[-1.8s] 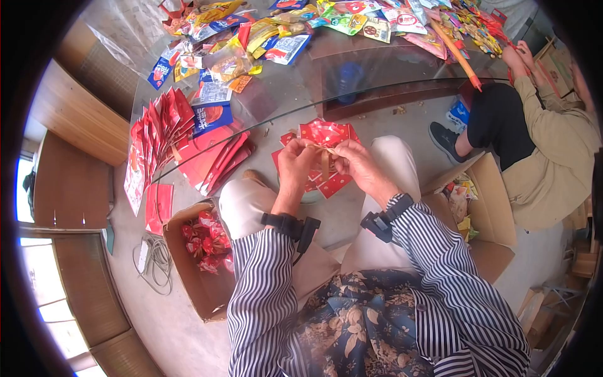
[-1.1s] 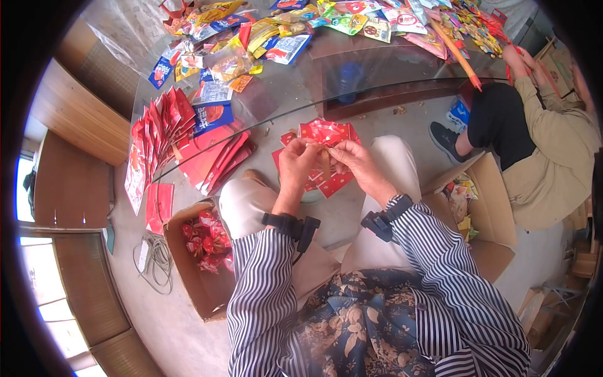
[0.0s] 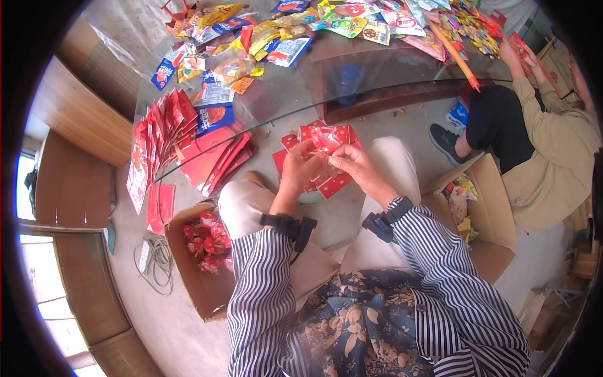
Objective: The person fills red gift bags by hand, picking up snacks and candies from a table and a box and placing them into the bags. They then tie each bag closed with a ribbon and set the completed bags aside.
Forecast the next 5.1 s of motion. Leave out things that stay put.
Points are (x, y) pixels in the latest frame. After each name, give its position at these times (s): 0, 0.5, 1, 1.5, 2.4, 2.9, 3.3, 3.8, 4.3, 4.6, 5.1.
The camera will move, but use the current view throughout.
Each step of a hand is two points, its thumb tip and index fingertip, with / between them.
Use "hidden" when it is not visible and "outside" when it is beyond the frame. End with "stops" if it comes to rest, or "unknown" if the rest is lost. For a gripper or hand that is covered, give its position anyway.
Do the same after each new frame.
red gift bag tied with gold ribbon: (325, 149) (295, 154) (170, 257) (216, 291) (219, 284) (217, 272) (217, 270) hidden hidden hidden hidden
red gift bag with lion print: hidden (329, 147) (329, 147) (329, 147) (329, 147) (329, 147) (329, 147) (329, 147) (329, 147) (319, 153) (351, 134)
left hand: (320, 157)/(317, 146) (285, 154)/(279, 144) (165, 267)/(159, 263) (212, 290)/(207, 290) (221, 283)/(220, 282) (223, 270)/(221, 270) (223, 274)/(224, 272) (187, 280)/(185, 276) (276, 162)/(280, 156) (306, 167)/(309, 166) (301, 163)/(308, 164)
right hand: (333, 157)/(332, 161) (348, 146)/(343, 156) (344, 149)/(341, 160) (338, 154)/(336, 164) (335, 162)/(335, 172) (333, 166)/(333, 175) (335, 167)/(334, 175) (345, 153)/(346, 149) (344, 156)/(342, 147) (338, 144)/(337, 141) (373, 124)/(363, 122)

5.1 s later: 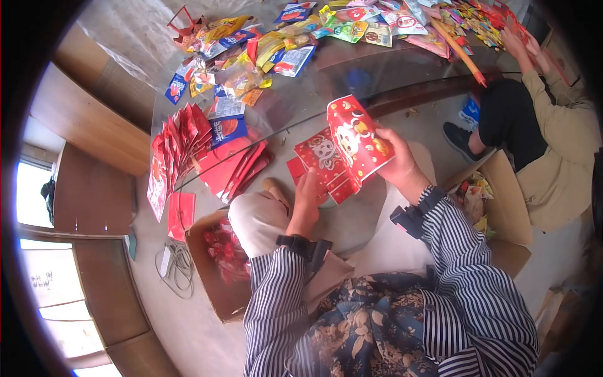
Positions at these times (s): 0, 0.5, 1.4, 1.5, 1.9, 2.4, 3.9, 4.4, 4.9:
red gift bag with lion print: (356, 139) (357, 147) (315, 159) (318, 159) (327, 161) (335, 158) (340, 172) (326, 183) (325, 188)
left hand: (313, 170)/(320, 170) (331, 173)/(344, 173) (319, 170)/(319, 165) (325, 172)/(320, 164) (329, 174)/(323, 165) (334, 177)/(326, 166) (328, 195)/(327, 191) (303, 186)/(299, 184) (299, 193)/(295, 191)
right hand: (377, 129)/(367, 127) (388, 137)/(370, 135) (323, 163)/(322, 161) (328, 162)/(327, 162) (328, 166)/(331, 164) (337, 167)/(338, 167) (339, 213)/(332, 204) (328, 212)/(324, 209) (336, 170)/(336, 152)

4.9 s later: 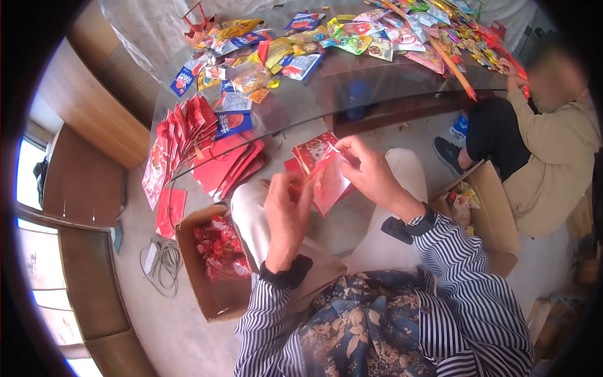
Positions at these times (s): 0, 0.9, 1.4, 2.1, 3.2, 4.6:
red gift bag with lion print: (328, 181) (327, 185) (317, 178) (294, 179) (306, 180) (312, 183)
large cardboard snack box: (474, 213) (474, 213) (474, 213) (474, 213) (474, 219) (448, 163)
left hand: (303, 184)/(299, 182) (307, 202)/(329, 180) (296, 186)/(298, 176) (270, 182)/(275, 174) (279, 173)/(280, 169) (287, 175)/(288, 173)
right hand: (340, 165)/(341, 148) (328, 164)/(318, 147) (329, 154)/(325, 144) (412, 147)/(410, 139) (446, 224)/(445, 221) (443, 166)/(450, 153)

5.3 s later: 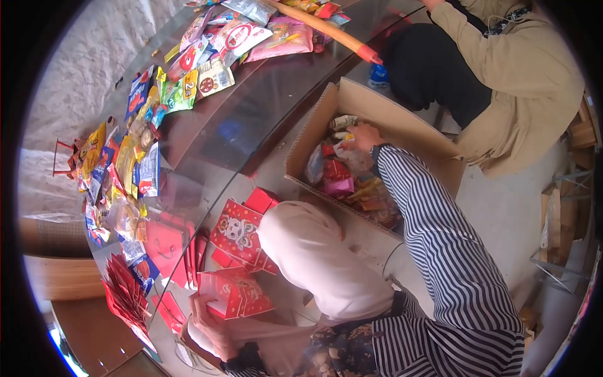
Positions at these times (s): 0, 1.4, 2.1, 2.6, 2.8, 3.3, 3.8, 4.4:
red gift bag with lion print: (234, 294) (225, 304) (222, 302) (235, 299) (240, 294) (243, 289) (229, 295) (225, 297)
bunch of assorted snack packets: (351, 143) (346, 149) (199, 128) stops
left hand: (210, 306)/(210, 300) (208, 313)/(208, 309) (209, 312)/(207, 307) (210, 308)/(208, 304) (213, 307)/(213, 301) (215, 302)/(217, 296) (202, 305)/(200, 302) (198, 306)/(199, 305)
right hand: (346, 150)/(349, 126) (371, 156)/(363, 138) (230, 157)/(228, 148) (384, 158)/(384, 149) (390, 200)/(384, 173) (369, 197)/(356, 169) (365, 201)/(352, 174) (357, 199)/(351, 189)

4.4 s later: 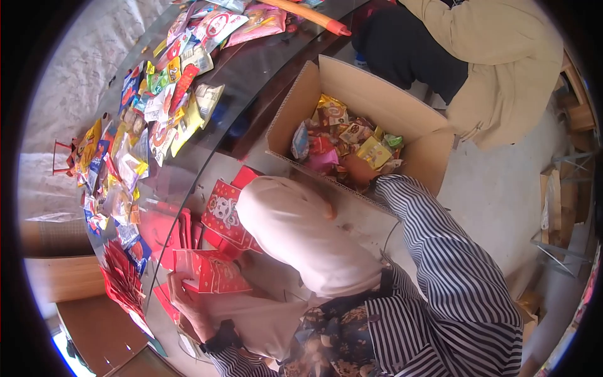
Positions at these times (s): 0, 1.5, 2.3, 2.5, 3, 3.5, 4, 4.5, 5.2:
red gift bag with lion print: (211, 271) (188, 283) (197, 280) (202, 279) (209, 266) (212, 263) (209, 268) (198, 271) (191, 268)
bunch of yellow and pink snack packets: (356, 162) (139, 170) (130, 163) stops
white, blue and red snack packet: (301, 141) (301, 141) (301, 141) (301, 141) (301, 141) (304, 145) (321, 142) (278, 120) (144, 229)
left hand: (185, 280)/(186, 279) (181, 295)/(177, 290) (184, 295)/(180, 288) (186, 287)/(180, 290) (186, 276)/(185, 273) (185, 272)/(185, 270) (184, 283)/(184, 276) (184, 284)/(183, 280) (174, 279)/(174, 275)
right hand: (344, 175)/(338, 165) (131, 135)/(134, 131) (240, 97)/(235, 100) (322, 121)/(324, 122) (305, 146)/(307, 131) (301, 148)/(311, 141) (326, 141)/(327, 141) (298, 124)/(290, 106) (213, 158)/(210, 152)

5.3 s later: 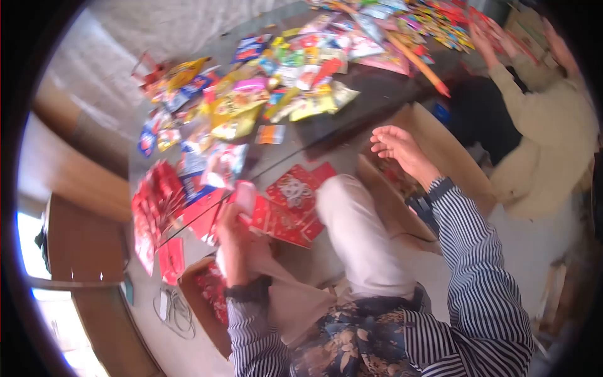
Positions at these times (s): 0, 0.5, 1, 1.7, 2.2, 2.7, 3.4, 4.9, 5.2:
red gift bag with lion print: (271, 217) (279, 221) (284, 217) (281, 219) (276, 224) (284, 219) (277, 222) (280, 214) (288, 224)
filled red gift bag with ribbon bow: hidden (393, 177) (393, 177) (393, 177) (393, 183) (420, 156) (418, 137) (399, 174) (361, 199)
left hand: (236, 221)/(242, 213) (245, 217)/(247, 217) (253, 217)/(252, 213) (246, 217)/(248, 217) (243, 222)/(244, 220) (248, 221)/(253, 215) (247, 223)/(249, 219) (265, 226)/(272, 214) (272, 226)/(277, 215)
right hand: (380, 135)/(375, 133) (399, 194)/(396, 169) (389, 178)/(381, 160) (392, 200)/(385, 182) (387, 194)/(381, 181) (415, 169)/(418, 160) (426, 145)/(412, 138) (420, 155)/(409, 149) (387, 177)/(374, 173)

